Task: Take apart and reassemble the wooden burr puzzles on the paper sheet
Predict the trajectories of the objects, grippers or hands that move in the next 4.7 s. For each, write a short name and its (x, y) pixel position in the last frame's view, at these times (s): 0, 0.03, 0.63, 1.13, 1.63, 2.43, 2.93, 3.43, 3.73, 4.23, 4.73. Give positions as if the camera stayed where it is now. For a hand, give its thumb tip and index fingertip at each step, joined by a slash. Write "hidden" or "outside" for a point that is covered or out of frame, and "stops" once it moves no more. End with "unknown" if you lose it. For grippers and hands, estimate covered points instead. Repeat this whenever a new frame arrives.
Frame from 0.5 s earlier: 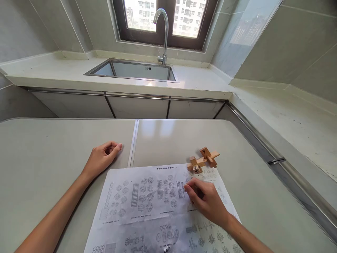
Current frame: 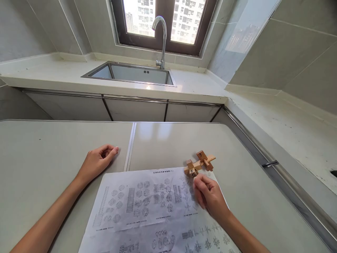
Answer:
flat brown wooden piece with narrow notch: (205, 160) (205, 160) (205, 160) (219, 165) (185, 194) (167, 208) (165, 208) (172, 208) (175, 204) (160, 229) (161, 224)
flat brown wooden piece with wide notch: (209, 159) (209, 159) (209, 159) (221, 165) (182, 196) (167, 207) (165, 209) (164, 211) (152, 197) (157, 202) (162, 213)
flat brown wooden piece with closed slot: (202, 163) (202, 163) (202, 163) (217, 165) (192, 199) (169, 206) (169, 211) (171, 202) (157, 187) (163, 200) (168, 215)
left hand: (120, 149)/(115, 157) (120, 149)/(115, 157) (119, 150)/(114, 158) (118, 150)/(114, 158) (139, 173)/(136, 175) (158, 217)/(164, 214) (159, 219)/(156, 234) (159, 218)/(158, 228) (150, 204)/(148, 213) (151, 206)/(149, 219) (156, 213)/(149, 227)
right hand: (195, 178)/(197, 191) (198, 176)/(199, 190) (211, 163)/(208, 173) (209, 169)/(203, 179) (185, 214)/(186, 233) (174, 217)/(180, 237) (174, 212)/(171, 219) (184, 212)/(180, 218) (187, 205)/(183, 211) (173, 220)/(174, 226) (172, 238)/(182, 195)

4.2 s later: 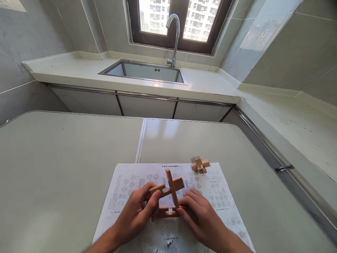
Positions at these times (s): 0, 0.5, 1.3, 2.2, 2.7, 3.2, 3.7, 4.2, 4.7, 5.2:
flat brown wooden piece with narrow notch: (168, 213) (171, 208) (171, 208) (171, 208) (168, 204) (166, 193) (166, 193) (159, 199) (158, 209) (160, 207)
flat brown wooden piece with wide notch: (166, 189) (171, 199) (156, 187) (161, 182) (162, 182) (162, 182) (164, 180) (166, 180) (159, 180) (161, 186)
flat brown wooden piece with closed slot: (172, 188) (177, 201) (191, 203) (182, 202) (183, 203) (177, 211) (174, 209) (163, 217) (162, 229) (163, 220)
left hand: (160, 193)/(158, 204) (165, 199)/(158, 211) (149, 184)/(144, 198) (155, 189)/(158, 183) (162, 204)/(159, 203) (160, 195)/(162, 184) (164, 208)/(167, 190) (169, 226)/(171, 190) (166, 214)/(168, 187) (160, 197)/(165, 182)
right hand: (180, 209)/(181, 214) (178, 225)/(190, 186) (188, 218)/(196, 187) (181, 216)/(182, 184) (180, 217)/(183, 185) (176, 230)/(176, 191) (176, 226)/(176, 192) (181, 222)/(172, 206) (176, 218)/(171, 216) (175, 220)/(175, 214)

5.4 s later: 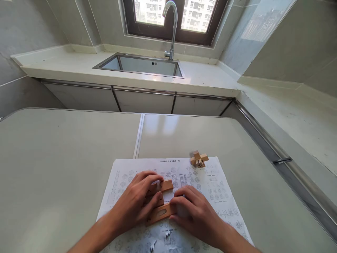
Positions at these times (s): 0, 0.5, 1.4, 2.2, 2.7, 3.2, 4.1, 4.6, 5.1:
flat brown wooden piece with narrow notch: (156, 200) (156, 201) (158, 202) hidden hidden (121, 176) stops
flat brown wooden piece with wide notch: (161, 187) (161, 187) (159, 186) hidden hidden (117, 167) stops
flat brown wooden piece with closed slot: (161, 214) (161, 214) (161, 213) (138, 168) (136, 174) (132, 178) stops
left hand: (156, 192)/(163, 181) (152, 187)/(161, 186) (168, 224)/(173, 197) (139, 172)/(142, 161) (144, 173)/(139, 154) (165, 215)/(181, 196) (168, 219)/(180, 199) (167, 218)/(180, 198) (166, 217)/(180, 198)
right hand: (173, 213)/(173, 208) (174, 213)/(173, 207) (174, 211)/(173, 208) (177, 209)/(171, 205) (178, 207)/(171, 205) (177, 206)/(173, 208) (185, 191)/(184, 195) (185, 187)/(185, 191) (189, 180)/(186, 182)

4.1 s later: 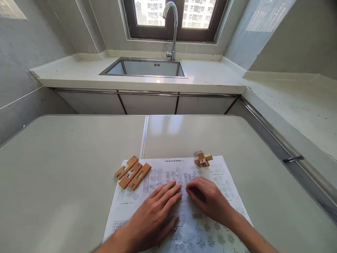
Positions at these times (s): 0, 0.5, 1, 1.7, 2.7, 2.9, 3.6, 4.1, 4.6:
light wooden notched bar: (204, 159) (204, 159) (204, 159) (204, 159) (199, 160) (194, 165) (179, 186) (179, 198) (181, 204)
light wooden notched bar: (202, 157) (202, 157) (202, 157) (202, 157) (198, 159) (192, 165) (178, 187) (178, 204) (179, 207)
light wooden notched bar: (203, 162) (203, 162) (203, 162) (203, 162) (199, 162) (194, 167) (181, 185) (177, 195) (180, 199)
left hand: (174, 216)/(185, 197) (172, 214)/(184, 196) (171, 213)/(185, 196) (171, 212)/(185, 197) (170, 211)/(184, 198) (171, 206)/(180, 192) (177, 204)/(183, 177) (177, 231)/(181, 181) (176, 245)/(179, 183)
right hand: (189, 190)/(188, 193) (189, 185)/(189, 189) (193, 179)/(190, 180) (200, 170)/(196, 161) (197, 171)/(194, 170) (197, 175)/(193, 180) (192, 196)/(186, 187) (183, 216)/(179, 220) (179, 214)/(186, 216)

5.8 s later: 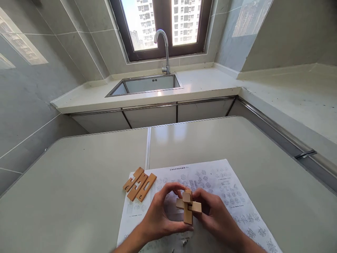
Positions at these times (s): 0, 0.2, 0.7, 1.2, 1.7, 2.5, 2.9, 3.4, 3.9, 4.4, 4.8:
light wooden notched bar: (189, 205) (189, 205) (187, 208) (188, 203) (195, 198) (192, 193) stops
light wooden notched bar: (188, 211) (188, 210) (186, 209) (184, 205) (184, 203) (185, 203) (187, 208) (186, 205) (181, 194) (186, 204) (185, 200)
light wooden notched bar: (187, 198) (187, 197) (185, 194) (182, 190) (182, 189) (183, 190) (186, 195) (185, 197) (194, 180) (196, 184) (195, 187)
left hand: (194, 233)/(185, 191) (194, 231)/(184, 190) (193, 226)/(183, 187) (191, 221)/(181, 185) (191, 219)/(180, 184) (190, 220)/(181, 184) (193, 228)/(184, 187) (190, 223)/(181, 186) (187, 206)/(177, 183) (191, 220)/(185, 192) (186, 213)/(184, 189)
right hand: (188, 207)/(191, 208) (188, 207)/(186, 202) (191, 217)/(182, 199) (190, 210)/(184, 197) (191, 200)/(189, 193) (193, 203)/(189, 192) (193, 204)/(191, 192) (194, 202)/(191, 194) (199, 189)/(197, 184) (200, 187)/(200, 188) (198, 190)/(198, 193)

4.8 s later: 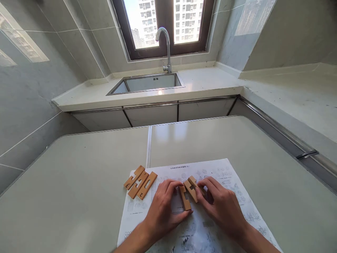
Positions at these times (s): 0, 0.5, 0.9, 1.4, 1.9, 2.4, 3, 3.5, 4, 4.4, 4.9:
light wooden notched bar: (190, 190) (188, 193) (178, 197) (163, 193) (151, 190) stops
light wooden notched bar: (185, 198) (182, 196) (174, 200) (159, 194) (144, 189) stops
light wooden notched bar: (195, 186) (192, 191) (180, 194) (169, 192) (158, 191) stops
left hand: (186, 210)/(185, 187) (187, 210)/(185, 185) (179, 200)/(184, 186) (164, 191)/(172, 178) (140, 180)/(135, 165) (117, 173)/(118, 163) (118, 174)/(121, 166) (118, 174)/(121, 166) unknown
right hand: (199, 188)/(199, 191) (195, 194)/(194, 197) (193, 204)/(180, 195) (193, 203)/(184, 194) (193, 202)/(185, 196) (194, 201)/(185, 196) (194, 201)/(185, 197) (194, 201)/(185, 197) (194, 201)/(185, 197) (194, 201)/(185, 198) (194, 203)/(186, 201)

